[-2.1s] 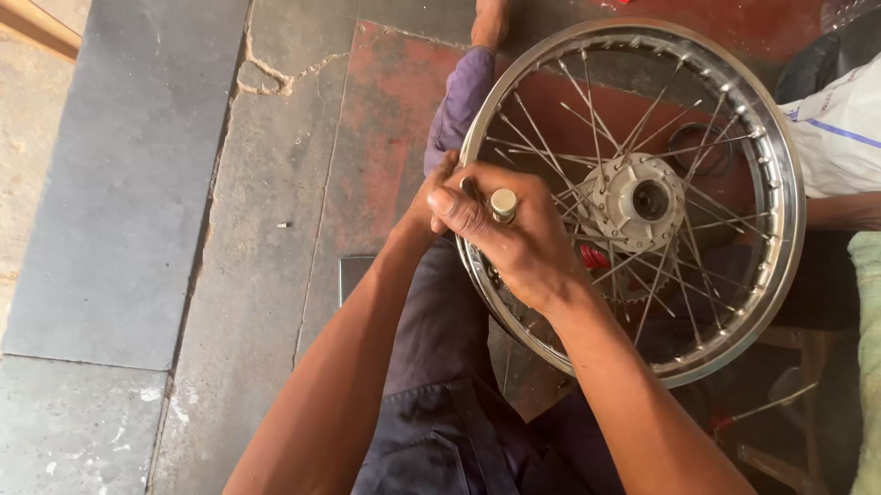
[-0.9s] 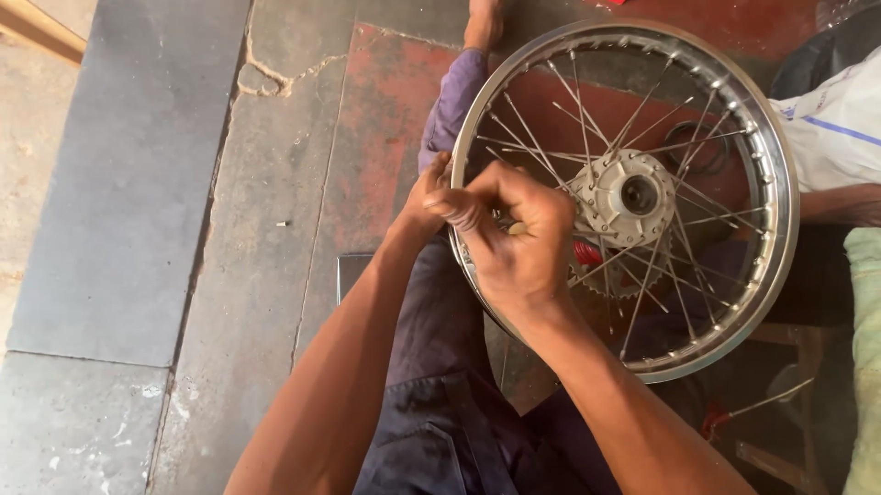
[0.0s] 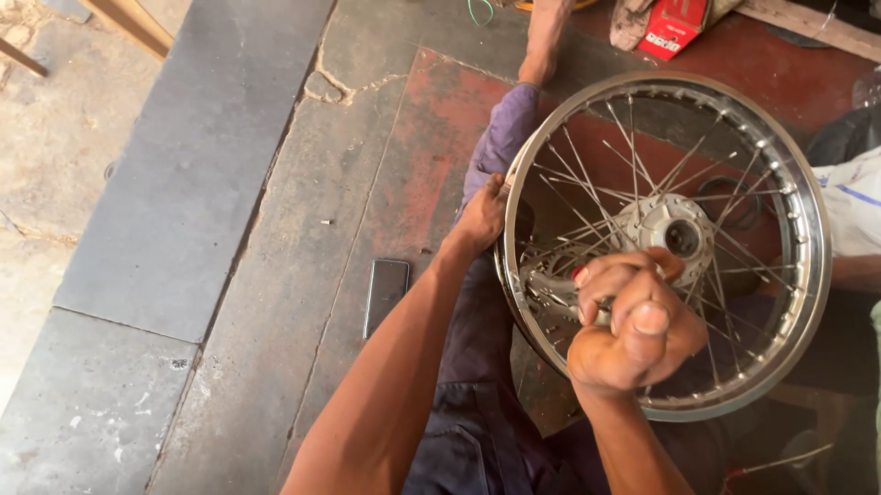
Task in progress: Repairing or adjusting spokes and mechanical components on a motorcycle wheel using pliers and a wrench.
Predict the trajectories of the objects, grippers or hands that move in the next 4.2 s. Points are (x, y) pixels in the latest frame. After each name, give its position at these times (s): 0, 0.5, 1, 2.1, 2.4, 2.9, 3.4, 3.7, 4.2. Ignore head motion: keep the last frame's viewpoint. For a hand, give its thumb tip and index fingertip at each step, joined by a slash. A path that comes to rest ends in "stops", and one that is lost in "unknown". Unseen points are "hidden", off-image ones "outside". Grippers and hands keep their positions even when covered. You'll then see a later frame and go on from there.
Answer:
steel locking pliers: (571, 293) (573, 304) (622, 334) (623, 364) (619, 363) (609, 364) (624, 366) (618, 365) (617, 362)
left hand: (505, 184)/(506, 177) (506, 187)/(506, 184) (532, 263)/(516, 218) (621, 376)/(629, 355) (615, 373)/(624, 351) (610, 382)/(631, 355) (621, 377)/(639, 362) (622, 377)/(633, 359) (619, 378)/(630, 358)
right hand: (648, 299)/(608, 325) (704, 327)/(619, 338) (798, 382)/(749, 416) (652, 391)/(644, 357) (648, 392)/(639, 356) (606, 393)/(639, 410) (626, 386)/(649, 418) (622, 383)/(645, 412) (621, 386)/(652, 418)

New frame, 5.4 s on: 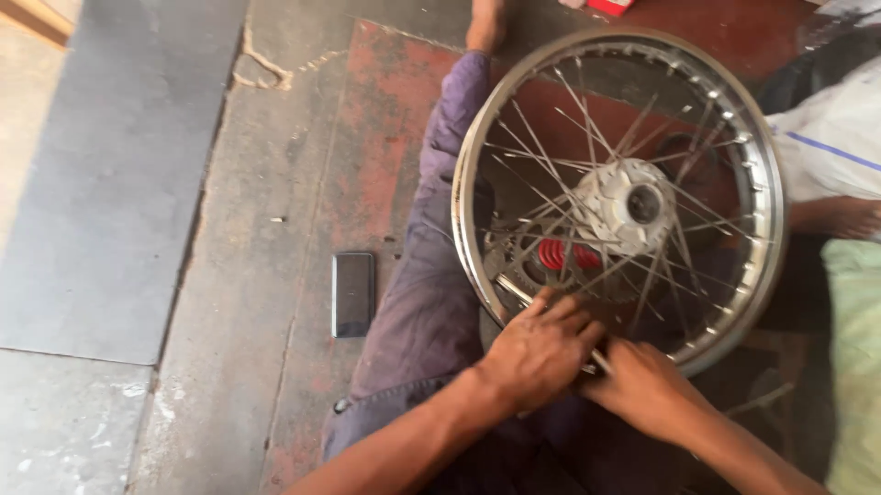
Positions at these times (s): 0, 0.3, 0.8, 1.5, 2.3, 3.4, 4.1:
spoked motorcycle wheel with chrome rim: (622, 206) (612, 197) (612, 192) (611, 194) (613, 195) (621, 193) (621, 193)
steel locking pliers: (567, 334) (561, 321) (562, 287) (469, 196) (564, 251) (728, 376) (738, 366)
left hand: (578, 357)/(596, 329) (444, 141)/(440, 152) (449, 147)/(443, 161) (447, 171)/(450, 160) (439, 157)/(441, 157) (753, 440)/(807, 369) (705, 393)/(737, 339)
right hand: (584, 385)/(604, 360) (584, 362)/(589, 333) (616, 326)/(580, 269) (413, 96)/(419, 129) (709, 183)/(663, 253) unknown

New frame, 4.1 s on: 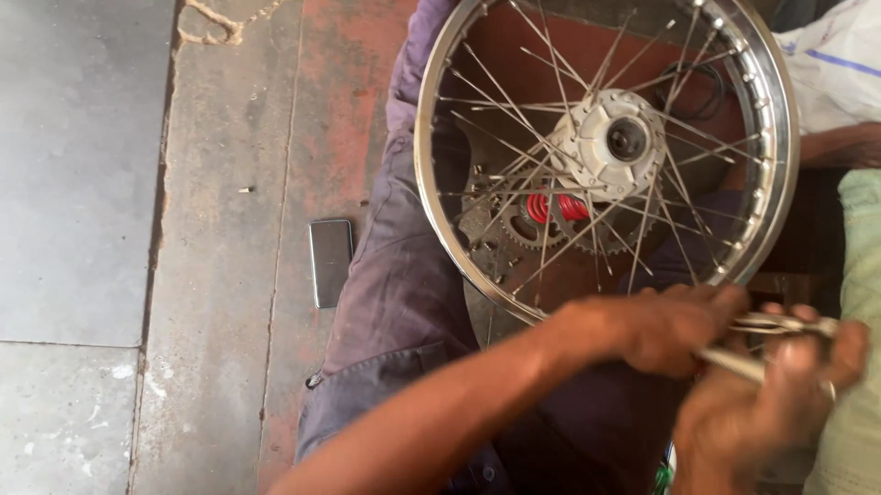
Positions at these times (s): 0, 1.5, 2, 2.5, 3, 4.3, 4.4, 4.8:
spoked motorcycle wheel with chrome rim: (608, 147) (608, 147) (608, 147) (608, 147) (608, 147) (626, 132) (616, 126) (606, 127)
steel locking pliers: (736, 337) (670, 301) (673, 303) (672, 309) (676, 313) (633, 295) stops
left hand: (700, 366)/(738, 304) (632, 316)/(671, 264) (641, 310)/(673, 259) (645, 326)/(669, 285) (653, 341)/(677, 278) (655, 310)/(651, 297) (653, 307)/(647, 297) (664, 295)/(646, 288)
right hand: (842, 349)/(827, 315) (681, 278)/(729, 271) (702, 274)/(735, 271) (701, 279)/(731, 280) (718, 281)/(735, 280) (729, 265)/(704, 269) (732, 265)/(701, 273) (736, 248)/(748, 271)

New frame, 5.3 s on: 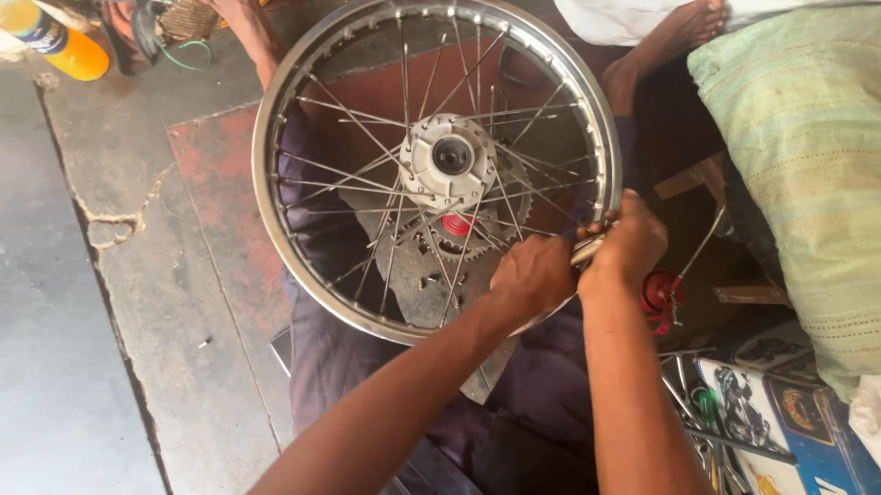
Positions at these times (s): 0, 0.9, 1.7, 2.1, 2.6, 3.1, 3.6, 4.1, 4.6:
spoked motorcycle wheel with chrome rim: (440, 168) (444, 176) (446, 177) (431, 169) (450, 171) (449, 177) (448, 176) (451, 178) (419, 191)
steel locking pliers: (562, 263) (538, 285) (472, 313) (394, 337) (380, 319) (369, 330) (396, 328) (384, 331) (348, 367)
left hand: (570, 273)/(561, 258) (440, 345)/(420, 352) (446, 348)/(427, 352) (376, 292)/(402, 335) (402, 347)/(369, 287) (328, 278)/(295, 271) (327, 284)/(291, 267) (314, 281)/(280, 262) (188, 322)/(378, 272)
right hand: (625, 190)/(624, 202) (616, 199)/(612, 222) (462, 255)/(471, 303) (362, 299)/(386, 346) (360, 368)/(358, 361) (323, 404)/(370, 382) (333, 370)/(398, 367) (327, 393)/(363, 385) (313, 435)/(361, 408)

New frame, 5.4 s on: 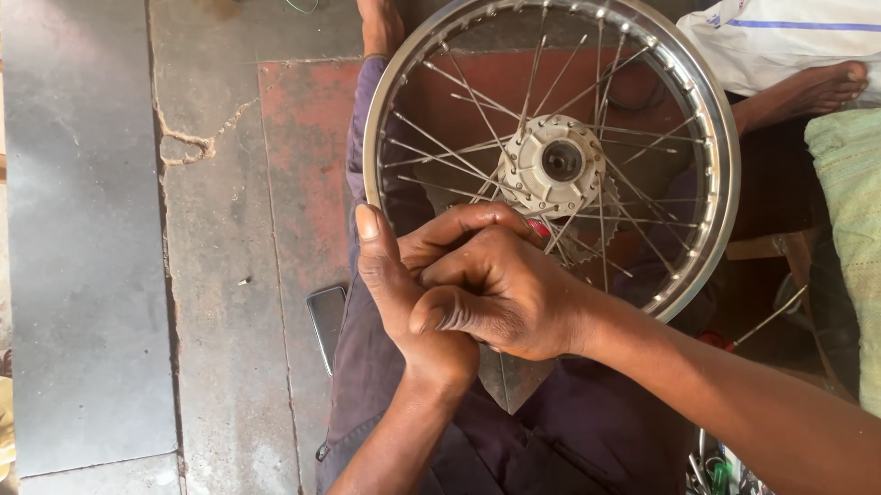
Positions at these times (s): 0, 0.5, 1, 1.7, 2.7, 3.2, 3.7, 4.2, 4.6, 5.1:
steel locking pliers: (465, 300) (507, 309) (733, 350) (669, 348) (632, 320) (633, 320) (633, 321) (619, 317) (607, 315) (609, 316)
left hand: (344, 248)/(508, 224) (413, 252)/(398, 218) (754, 423)/(756, 342) (664, 338)/(669, 332) (637, 346)/(623, 323) (646, 344)/(628, 319) (675, 345)/(641, 328) (658, 335)/(637, 320) (635, 346)/(626, 322) (634, 335)/(627, 323)
right hand: (424, 322)/(462, 336) (538, 342)/(575, 352) (820, 369)/(812, 310) (737, 331)/(802, 330) (681, 297)/(726, 295) (681, 296)/(726, 291) (682, 303)/(726, 296) (679, 323)/(682, 293) (646, 365)/(660, 329) (643, 352)/(669, 333)

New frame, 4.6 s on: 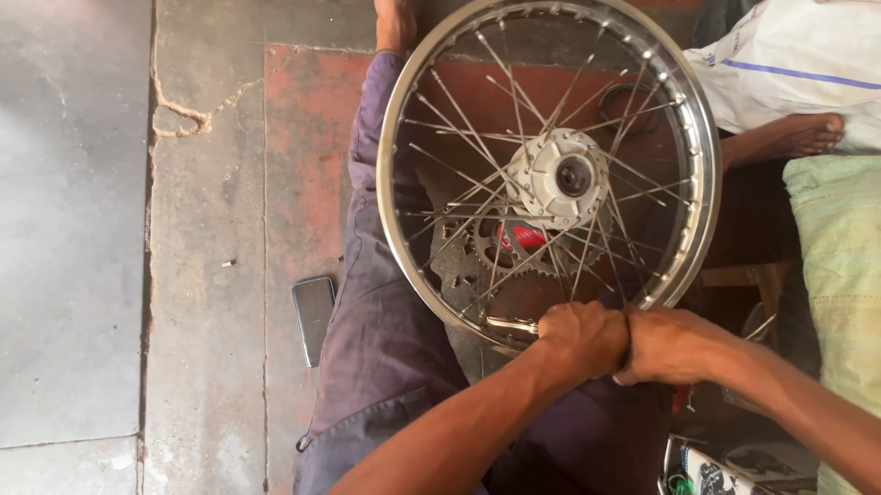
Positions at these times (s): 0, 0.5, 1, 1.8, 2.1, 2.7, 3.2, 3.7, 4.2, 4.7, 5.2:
steel locking pliers: (589, 333) (591, 333) (592, 334) (582, 333) (576, 315) (453, 298) (488, 300) (489, 313) (476, 327) (459, 313) (615, 330)
left hand: (614, 364)/(606, 341) (614, 354)/(607, 342) (618, 349)/(609, 331) (375, 148)/(373, 177) (379, 144)/(378, 179) (372, 152)/(383, 190) (369, 150)/(385, 188) (375, 151)/(385, 192) (373, 152)/(382, 191) (371, 152)/(385, 189) (520, 246)/(542, 223)
right hand: (624, 383)/(638, 350) (621, 370)/(646, 355) (621, 383)/(650, 344) (699, 307)/(663, 330) (574, 275)/(562, 295) (391, 318)/(412, 338) (422, 331)/(447, 337) (450, 296)/(468, 331) (405, 368)/(459, 360) (435, 283)/(445, 286) (835, 318)/(777, 310)

